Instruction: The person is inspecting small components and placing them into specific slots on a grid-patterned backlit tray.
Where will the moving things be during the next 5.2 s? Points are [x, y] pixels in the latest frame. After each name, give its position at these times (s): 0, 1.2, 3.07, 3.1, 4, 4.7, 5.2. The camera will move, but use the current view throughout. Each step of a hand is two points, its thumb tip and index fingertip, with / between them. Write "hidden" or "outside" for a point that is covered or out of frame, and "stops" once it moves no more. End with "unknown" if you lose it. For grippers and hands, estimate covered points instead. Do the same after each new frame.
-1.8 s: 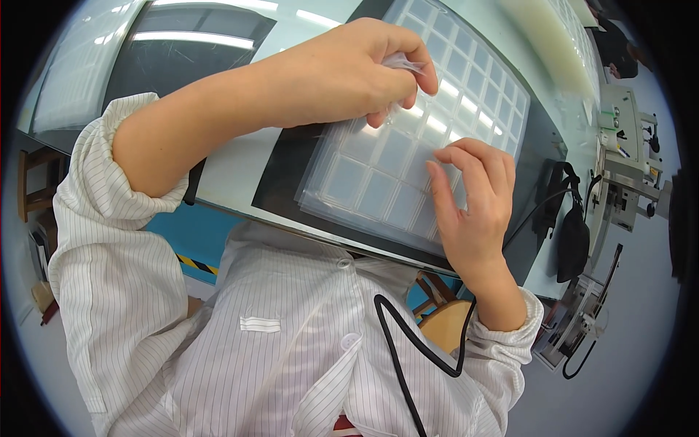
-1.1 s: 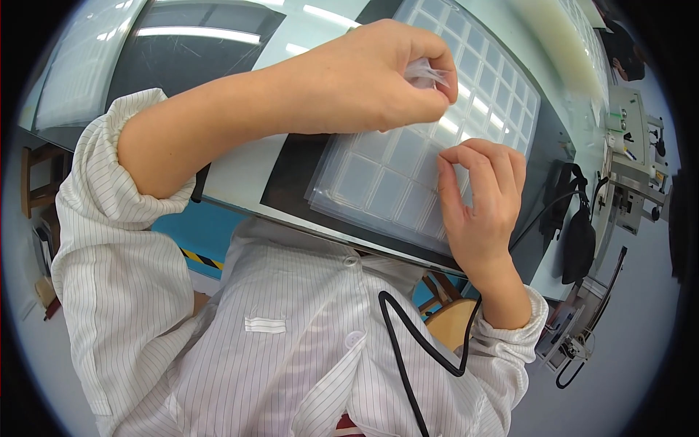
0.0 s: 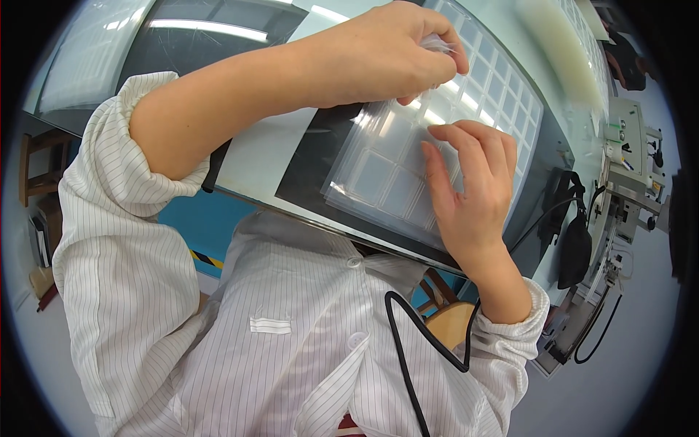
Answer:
wad of clear film pieces: [436, 46] [436, 33] [445, 67] [444, 67] [447, 68] [439, 125] [426, 105]
left hand: [451, 69]/[451, 71] [443, 50]/[452, 51] [449, 96]/[453, 99] [448, 96]/[452, 99] [451, 97]/[448, 98] [479, 175]/[452, 157] [460, 96]/[460, 108]
right hand: [433, 149]/[440, 139] [411, 139]/[413, 124] [399, 177]/[401, 167] [398, 179]/[400, 168] [399, 178]/[401, 167] [468, 158]/[479, 148] [417, 194]/[420, 184]

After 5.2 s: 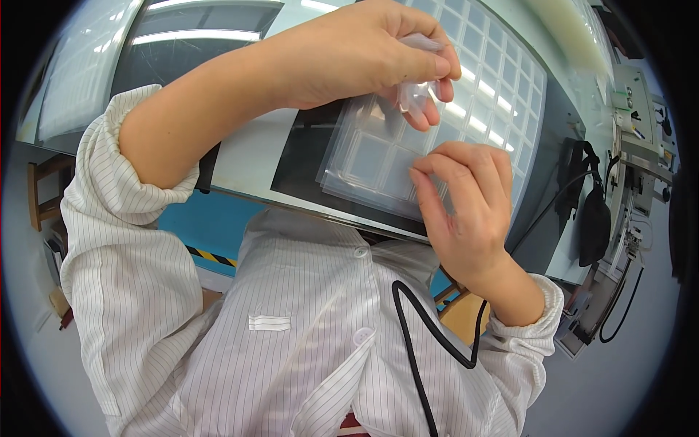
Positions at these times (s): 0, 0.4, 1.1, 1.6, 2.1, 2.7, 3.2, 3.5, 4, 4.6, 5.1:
wad of clear film pieces: [418, 76] [426, 56] [424, 82] [426, 84] [429, 147] [425, 50] [398, 17] outside hidden hidden hidden
clear grid-patterned plastic sheet: [442, 109] [442, 109] [442, 109] [442, 109] [442, 109] [442, 109] [442, 109] [442, 109] [442, 109] [442, 109] [451, 98]
left hand: [452, 63]/[455, 77] [460, 86]/[452, 90] [457, 110]/[444, 118] [452, 108]/[461, 115] [446, 191]/[448, 169] [454, 77]/[487, 60] [450, 15]/[460, 13] outside unknown
right hand: [422, 173]/[423, 161] [425, 168]/[428, 155] [445, 184]/[449, 171] [448, 180]/[456, 169] [473, 187]/[480, 176] [463, 197]/[468, 186] [484, 182]/[499, 168] [525, 101]/[550, 81] [511, 90]/[528, 73] [530, 70]/[531, 62] [536, 70]/[538, 69]

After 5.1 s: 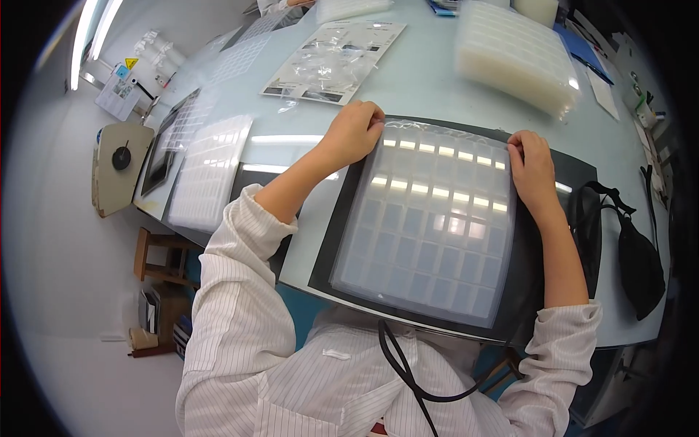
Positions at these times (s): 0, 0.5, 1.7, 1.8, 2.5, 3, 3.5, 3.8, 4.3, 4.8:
clear grid-patterned plastic sheet: [428, 214] [427, 214] [228, 202] [198, 185] [215, 175] stops
left hand: [377, 122]/[379, 115] [377, 116]/[377, 110] [182, 144]/[195, 130] [162, 146]/[171, 133] [198, 139]/[198, 132] [443, 149]/[451, 145] [466, 163]/[472, 148] [439, 138]/[456, 136] [436, 127]/[441, 149] [436, 130]/[452, 136]
right hand: [513, 147]/[515, 144] [515, 147]/[513, 140] [482, 165]/[480, 135] [490, 162]/[486, 136] [507, 163]/[506, 155] [504, 156]/[506, 151] [491, 158]/[493, 157] [491, 146]/[488, 140] [488, 149]/[491, 144] [476, 138]/[475, 133]

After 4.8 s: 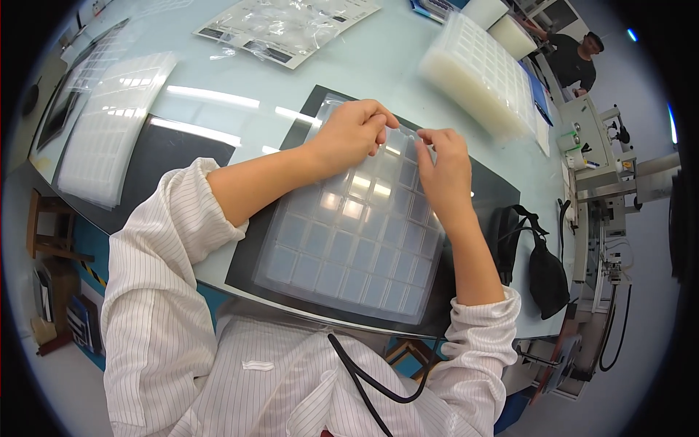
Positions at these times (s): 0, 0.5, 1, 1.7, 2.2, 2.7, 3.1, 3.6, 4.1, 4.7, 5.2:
left hand: [389, 123]/[401, 132] [370, 124]/[387, 127] [380, 103]/[385, 114] [389, 115]/[393, 114] [331, 113]/[351, 105] [357, 112]/[364, 112] [314, 97]/[333, 94] [319, 102]/[341, 95] [316, 89]/[329, 99] [304, 91]/[318, 97] [321, 96]/[313, 121]
right hand: [424, 141]/[423, 135] [416, 146]/[420, 141] [403, 136]/[401, 128] [403, 128]/[404, 121] [380, 132]/[382, 127] [380, 119]/[379, 115] [364, 120]/[365, 116] [365, 116]/[366, 109] [348, 114]/[348, 107] [332, 118]/[333, 112] [332, 110]/[333, 108]

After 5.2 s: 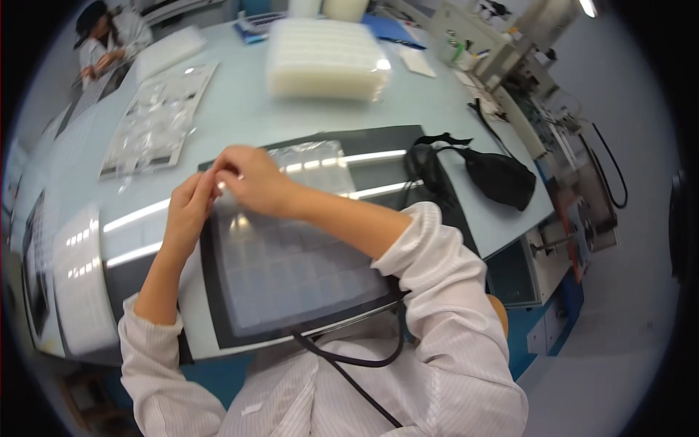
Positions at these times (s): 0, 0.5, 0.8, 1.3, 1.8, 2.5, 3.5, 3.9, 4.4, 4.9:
wad of clear film pieces: hidden hidden hidden hidden hidden hidden [217, 193] [218, 192] [228, 197] [233, 192]
left hand: [206, 171]/[214, 192] [203, 170]/[212, 172] [202, 179]/[212, 168] [226, 180]/[236, 190] [214, 178]/[227, 178] [219, 180]/[228, 182] [239, 180]/[230, 189] [239, 182]/[236, 185] [255, 192]/[243, 192] [247, 184]/[249, 185]
right hand: [219, 176]/[220, 174] [238, 198]/[235, 192] [236, 197]/[234, 191] [233, 183]/[233, 181] [256, 192]/[254, 188] [251, 196]/[249, 191] [275, 186]/[274, 182] [274, 186]/[273, 182] [262, 188]/[263, 184] [290, 180]/[291, 177]

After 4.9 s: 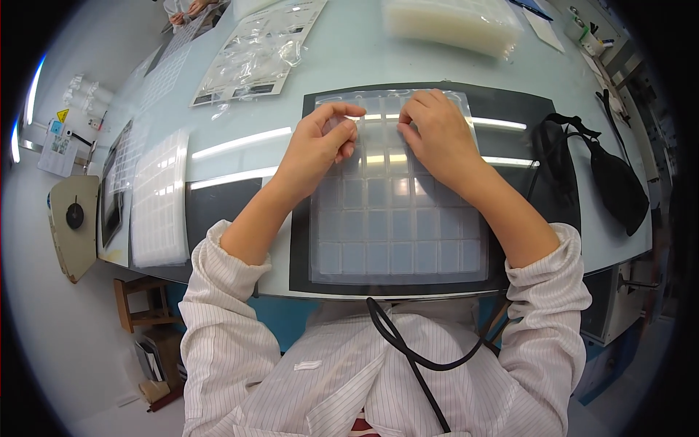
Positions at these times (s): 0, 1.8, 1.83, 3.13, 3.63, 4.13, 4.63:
wad of clear film pieces: [337, 128] [367, 127] [367, 127] [380, 142] [373, 141] [395, 142] [382, 145]
left hand: [355, 121]/[357, 122] [365, 109]/[380, 117] [365, 109]/[382, 118] [379, 117]/[384, 129] [374, 118]/[385, 124] [423, 140]/[405, 141] [389, 127]/[391, 124]
right hand: [405, 125]/[406, 122] [426, 125]/[426, 122] [425, 125]/[426, 122] [445, 127]/[445, 122] [447, 126]/[448, 122] [429, 138]/[429, 138] [466, 130]/[467, 125]

